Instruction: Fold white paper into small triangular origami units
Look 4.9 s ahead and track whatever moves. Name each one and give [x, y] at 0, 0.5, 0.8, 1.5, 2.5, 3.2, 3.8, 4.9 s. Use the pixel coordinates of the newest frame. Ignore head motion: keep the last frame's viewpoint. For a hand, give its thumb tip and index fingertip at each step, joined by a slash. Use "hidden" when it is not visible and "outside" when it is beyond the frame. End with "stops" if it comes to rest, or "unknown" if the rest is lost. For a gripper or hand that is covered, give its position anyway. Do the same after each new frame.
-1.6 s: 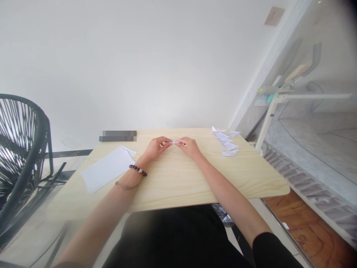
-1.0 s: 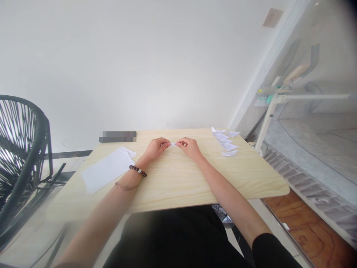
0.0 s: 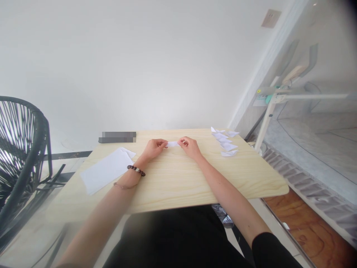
left hand: [168, 144]/[169, 145] [167, 143]/[168, 145] [168, 143]/[168, 145] [168, 144]/[169, 145] [171, 148]/[171, 151] [173, 149]/[172, 151] [172, 147]/[172, 149] [168, 143]/[170, 145]
right hand: [180, 142]/[179, 144] [179, 142]/[179, 143] [180, 143]/[179, 143] [180, 142]/[180, 143] [176, 147]/[175, 151] [176, 148]/[177, 153] [176, 146]/[178, 153] [180, 142]/[175, 142]

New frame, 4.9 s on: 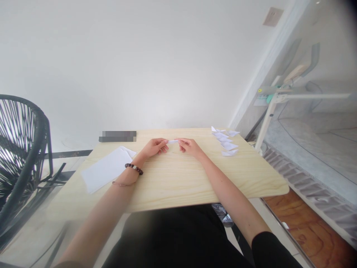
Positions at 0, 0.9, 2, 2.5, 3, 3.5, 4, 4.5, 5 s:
small folded white paper origami boat: [173, 141] [173, 146] [172, 146] [172, 148] [172, 149] [172, 148] stops
left hand: [168, 142]/[170, 144] [170, 147]/[170, 147] [167, 146]/[167, 147] [169, 149]/[171, 146] [172, 151]/[171, 149] [168, 149]/[169, 150] [164, 147]/[168, 148] [164, 145]/[167, 144] [165, 144]/[167, 142]
right hand: [180, 142]/[175, 141] [175, 146]/[175, 146] [178, 145]/[177, 149] [179, 148]/[174, 146] [173, 151]/[174, 150] [175, 149]/[177, 148] [181, 149]/[176, 149] [178, 146]/[176, 144] [178, 145]/[177, 144]

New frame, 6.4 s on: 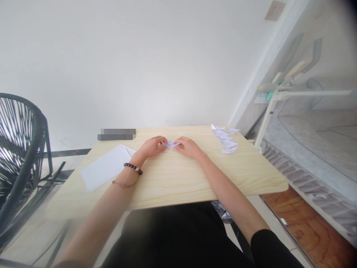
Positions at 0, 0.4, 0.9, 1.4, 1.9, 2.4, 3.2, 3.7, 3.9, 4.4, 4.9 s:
left hand: [164, 147]/[167, 144] [167, 148]/[170, 144] [167, 149]/[170, 147] [169, 149]/[171, 148] [170, 149]/[171, 147] [172, 149]/[170, 148] [166, 146]/[168, 146] [165, 142]/[168, 143] [166, 143]/[168, 143] stops

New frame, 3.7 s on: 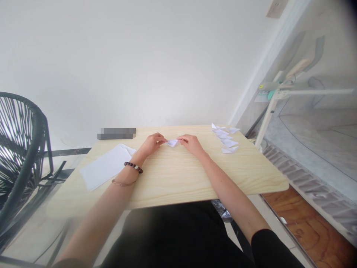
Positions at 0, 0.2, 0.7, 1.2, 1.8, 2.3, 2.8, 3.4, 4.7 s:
left hand: [165, 142]/[168, 142] [166, 142]/[169, 142] [167, 142]/[168, 142] [168, 144]/[169, 143] [168, 149]/[167, 146] [166, 146]/[168, 147] [167, 146]/[169, 147] [164, 142]/[168, 143] [163, 144]/[166, 140]
right hand: [179, 141]/[176, 141] [179, 142]/[176, 138] [179, 142]/[176, 143] [178, 144]/[176, 142] [175, 148]/[173, 144] [176, 147]/[177, 147] [175, 147]/[177, 147] [180, 142]/[176, 143] [182, 143]/[177, 141]

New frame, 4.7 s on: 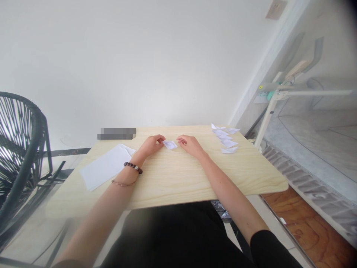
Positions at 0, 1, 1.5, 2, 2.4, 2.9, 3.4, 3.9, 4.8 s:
small folded white paper origami boat: [170, 144] [173, 143] [174, 143] [174, 142] [198, 123] [238, 132] [237, 135] stops
left hand: [163, 144]/[165, 140] [166, 144]/[166, 145] [166, 146]/[167, 141] [168, 148]/[169, 142] [174, 148]/[175, 142] [177, 149]/[178, 144] [177, 149]/[179, 144] [178, 149]/[178, 143] [158, 150]/[160, 144]
right hand: [182, 144]/[177, 141] [181, 141]/[180, 139] [181, 142]/[180, 141] [183, 141]/[181, 140] [207, 123]/[205, 122] [246, 135]/[246, 133] [245, 136]/[244, 134] [243, 134]/[244, 132] [175, 140]/[174, 140]

